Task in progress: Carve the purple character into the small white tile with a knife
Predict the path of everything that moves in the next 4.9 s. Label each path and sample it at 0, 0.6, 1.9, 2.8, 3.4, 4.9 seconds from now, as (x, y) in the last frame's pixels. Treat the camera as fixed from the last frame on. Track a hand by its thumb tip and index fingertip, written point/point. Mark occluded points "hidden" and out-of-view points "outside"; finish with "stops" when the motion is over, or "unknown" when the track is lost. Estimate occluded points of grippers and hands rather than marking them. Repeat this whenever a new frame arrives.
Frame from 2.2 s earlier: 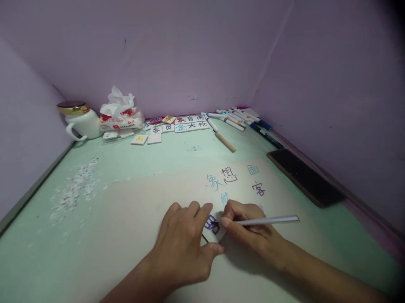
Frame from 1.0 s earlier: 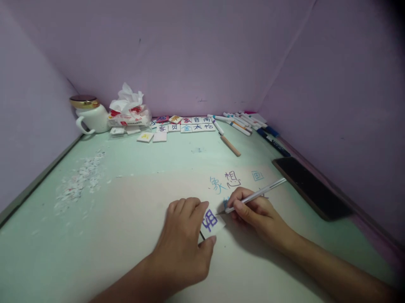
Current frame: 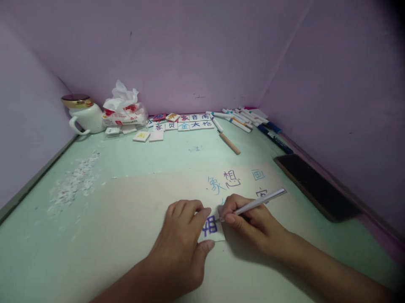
silver craft knife: (251, 206) (251, 210) (254, 211) (259, 218) (266, 231) (258, 201)
left hand: (206, 240)/(214, 215) (206, 239)/(216, 217) (204, 237)/(213, 216) (217, 246)/(211, 214) (211, 243)/(211, 220) (201, 246)/(215, 209)
right hand: (226, 213)/(226, 223) (224, 220)/(225, 228) (223, 214)/(233, 228) (222, 214)/(232, 228) (224, 220)/(235, 235) (236, 204)/(237, 218)

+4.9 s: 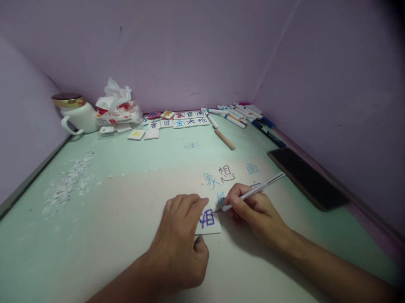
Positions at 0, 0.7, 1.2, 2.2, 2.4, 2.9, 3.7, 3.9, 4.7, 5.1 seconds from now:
silver craft knife: (250, 194) (246, 196) (240, 191) (255, 212) (258, 220) (253, 209) (251, 205) (250, 206) (249, 212) (249, 213)
left hand: (197, 239)/(210, 203) (205, 230)/(209, 210) (205, 228)/(209, 211) (205, 228)/(205, 212) (204, 227)/(204, 213) (208, 244)/(213, 211) (206, 237)/(204, 218) (207, 235)/(204, 217) stops
right hand: (229, 197)/(231, 210) (221, 204)/(224, 216) (218, 201)/(224, 212) (220, 207)/(231, 225) (220, 210)/(230, 227) (218, 207)/(230, 222) (221, 208)/(223, 222) (220, 209)/(221, 222) (215, 213)/(223, 226) (215, 212)/(223, 227)

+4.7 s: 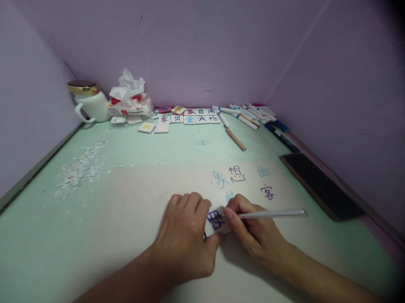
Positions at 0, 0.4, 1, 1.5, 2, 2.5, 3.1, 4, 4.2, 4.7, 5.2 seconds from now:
silver craft knife: (263, 214) (263, 215) (260, 209) (259, 207) (267, 219) (267, 215) (268, 213) (275, 234) (272, 229) (268, 223) (266, 204)
left hand: (213, 232)/(213, 217) (213, 231)/(212, 217) (221, 236)/(213, 217) (214, 238)/(212, 219) (216, 230)/(209, 216) (215, 240)/(220, 207) (218, 237)/(219, 202) (213, 231)/(217, 213) (212, 230)/(217, 213) (212, 230)/(216, 209) (213, 232)/(216, 209)
right hand: (226, 211)/(234, 225) (226, 210)/(234, 226) (226, 207)/(233, 224) (227, 207)/(237, 225) (227, 213)/(238, 230) (231, 211)/(243, 229) (232, 210)/(243, 226) (232, 222)/(244, 237) (232, 224)/(244, 234) (231, 221)/(243, 231) (237, 206)/(241, 218)

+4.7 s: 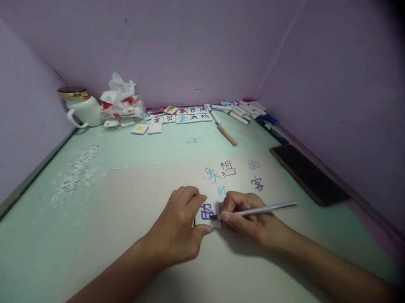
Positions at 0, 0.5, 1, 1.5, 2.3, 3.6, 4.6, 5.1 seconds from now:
silver craft knife: (254, 211) (252, 194) (251, 194) (247, 195) (244, 196) (248, 183) (254, 176) (263, 183)
left hand: (205, 223)/(208, 203) (206, 225)/(208, 203) (205, 224)/(211, 204) (207, 225)/(214, 205) (206, 225)/(216, 213) (198, 218)/(216, 199) (208, 221)/(211, 195) (209, 222)/(211, 196)
right hand: (220, 213)/(232, 221) (225, 198)/(230, 209) (228, 199)/(229, 212) (222, 203)/(223, 214) (216, 206)/(220, 216) (231, 182)/(231, 196) (240, 171)/(236, 179) (243, 184)/(239, 187)

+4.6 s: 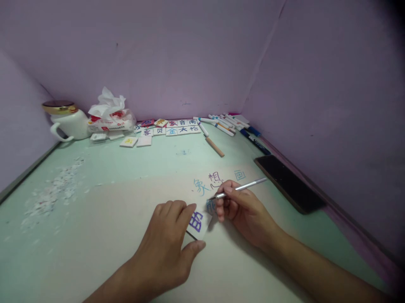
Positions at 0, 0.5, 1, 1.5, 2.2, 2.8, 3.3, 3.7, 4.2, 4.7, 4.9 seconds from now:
small white tile with purple character: (197, 222) (197, 223) (197, 222) (198, 228) stops
silver craft knife: (237, 189) (244, 197) (244, 197) (239, 201) (234, 208) (232, 211) (230, 207) (230, 208) (231, 209) (235, 211) (235, 212)
left hand: (196, 237)/(199, 210) (197, 239)/(199, 211) (196, 238)/(198, 214) (201, 247)/(200, 213) (197, 243)/(201, 219) (196, 243)/(200, 221) (197, 243)/(199, 223) (196, 240)/(197, 222) (198, 239)/(193, 223) stops
right hand: (224, 184)/(221, 192) (227, 198)/(224, 201) (226, 200)/(223, 201) (215, 204)/(218, 222) (207, 217)/(208, 229) (203, 220)/(207, 231) (204, 214)/(211, 231) (205, 215)/(214, 236) (206, 212)/(215, 236) (209, 214)/(220, 235) (209, 213)/(221, 236)

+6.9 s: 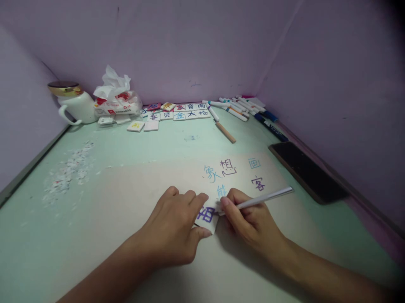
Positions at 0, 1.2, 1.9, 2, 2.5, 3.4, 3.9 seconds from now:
small white tile with purple character: (206, 216) (208, 220) (209, 221) (210, 226) (210, 226) (211, 224) (208, 220)
silver craft knife: (252, 201) (256, 205) (250, 198) (249, 199) (254, 204) (262, 215) (267, 194)
left hand: (201, 227)/(208, 202) (207, 231)/(207, 209) (218, 245)/(209, 204) (214, 248)/(213, 206) (209, 237)/(207, 218) (214, 230)/(203, 220) (214, 229)/(205, 211)
right hand: (223, 197)/(233, 220) (225, 201)/(234, 223) (222, 197)/(233, 220) (222, 198)/(233, 220) (223, 201)/(236, 223) (222, 206)/(235, 228) (233, 190)/(238, 210)

